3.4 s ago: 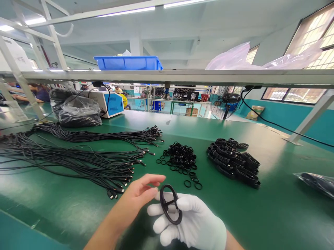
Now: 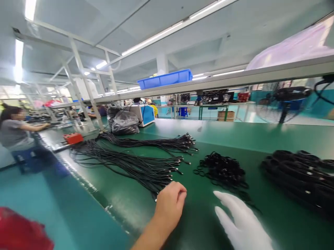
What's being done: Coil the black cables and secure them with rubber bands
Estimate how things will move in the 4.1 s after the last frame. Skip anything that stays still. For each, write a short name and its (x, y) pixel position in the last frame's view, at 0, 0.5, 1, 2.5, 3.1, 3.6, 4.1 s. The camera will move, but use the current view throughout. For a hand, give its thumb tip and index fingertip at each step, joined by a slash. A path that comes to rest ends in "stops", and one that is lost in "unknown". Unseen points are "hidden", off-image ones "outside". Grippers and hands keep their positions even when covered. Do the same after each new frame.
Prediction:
black cable: hidden hidden (142, 186) (226, 224) (174, 185) (209, 119) (194, 214)
left hand: (180, 190)/(184, 192) (142, 181)/(142, 178) (141, 191)/(143, 192) (232, 234)/(235, 231) (162, 182)/(163, 184) (227, 157)/(240, 143) (170, 161)/(173, 151)
right hand: (219, 207)/(214, 194) (216, 212)/(212, 200) (215, 211)/(210, 201) unknown

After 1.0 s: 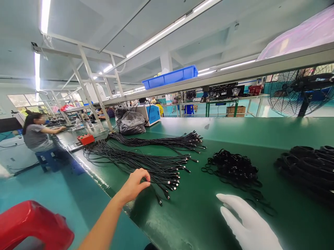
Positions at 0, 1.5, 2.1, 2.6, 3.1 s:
black cable: (150, 183) (234, 219) (181, 182) (214, 116) (202, 209)
left hand: (149, 187)/(151, 188) (241, 229)/(244, 226) (169, 178)/(170, 180) (232, 152)/(246, 138) (176, 158)/(179, 149)

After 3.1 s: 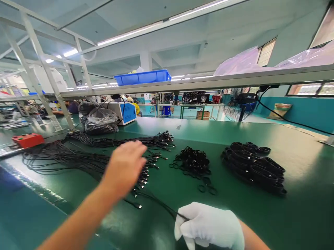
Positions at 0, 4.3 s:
black cable: (159, 203) (202, 202)
left hand: (141, 159)/(145, 149) (175, 193)/(176, 202)
right hand: (187, 232)/(179, 234) (211, 197)/(190, 193)

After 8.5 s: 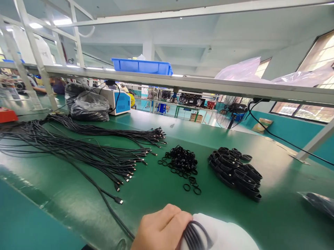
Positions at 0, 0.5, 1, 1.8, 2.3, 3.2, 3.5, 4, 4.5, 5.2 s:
black cable: (193, 236) (176, 225) (174, 218) (170, 207) (166, 213) (175, 203) (188, 184) (177, 190) (174, 190) (167, 202)
black rubber band: (187, 187) (187, 187) (187, 187) (187, 187) (187, 187) (188, 184) (170, 181) (172, 196) (161, 198) (162, 198)
left hand: (182, 227)/(194, 222) (167, 210)/(182, 215) (169, 204)/(180, 211) (169, 202)/(168, 198) (157, 204)/(167, 206) (190, 180)/(189, 179) (171, 179)/(165, 185) (170, 192)/(165, 202) (155, 200)/(158, 200) (160, 214)/(161, 213)

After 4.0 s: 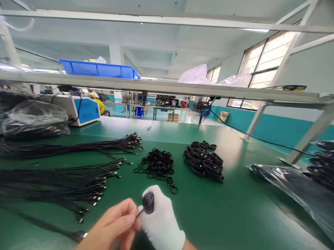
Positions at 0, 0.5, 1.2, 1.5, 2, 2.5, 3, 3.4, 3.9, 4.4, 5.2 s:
black cable: (148, 203) (147, 203) (140, 219) (142, 215) (151, 213) (152, 210) (140, 220) (136, 207) (137, 211) (134, 220) (136, 213)
black rubber band: (140, 212) (131, 218) (131, 218) (131, 218) hidden hidden hidden hidden hidden hidden hidden
left hand: (139, 209)/(136, 221) (125, 222)/(130, 221) (130, 238)/(132, 235) (127, 215)/(130, 228) unknown
right hand: (144, 214)/(148, 206) (139, 221)/(139, 196) (133, 239)/(135, 199) (138, 245)/(135, 218) outside/(140, 213) (148, 234)/(139, 203) (146, 215)/(124, 219) (130, 220)/(128, 207) (127, 236)/(131, 215) outside/(124, 220) (129, 235)/(129, 212)

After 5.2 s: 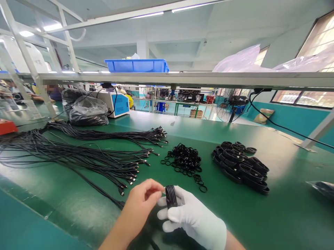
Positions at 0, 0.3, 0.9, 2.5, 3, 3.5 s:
black cable: (171, 197) (170, 198) (170, 205) hidden hidden hidden
black cable: (107, 195) (107, 195) (107, 195) (107, 195) (139, 234) (167, 208)
left hand: (162, 191)/(166, 193) (168, 206)/(167, 213) (165, 202)/(169, 187) (159, 193)/(162, 194) (140, 249)/(139, 237) (173, 213)/(174, 213)
right hand: (168, 215)/(164, 195) (166, 221)/(162, 201) (171, 207)/(160, 207) unknown

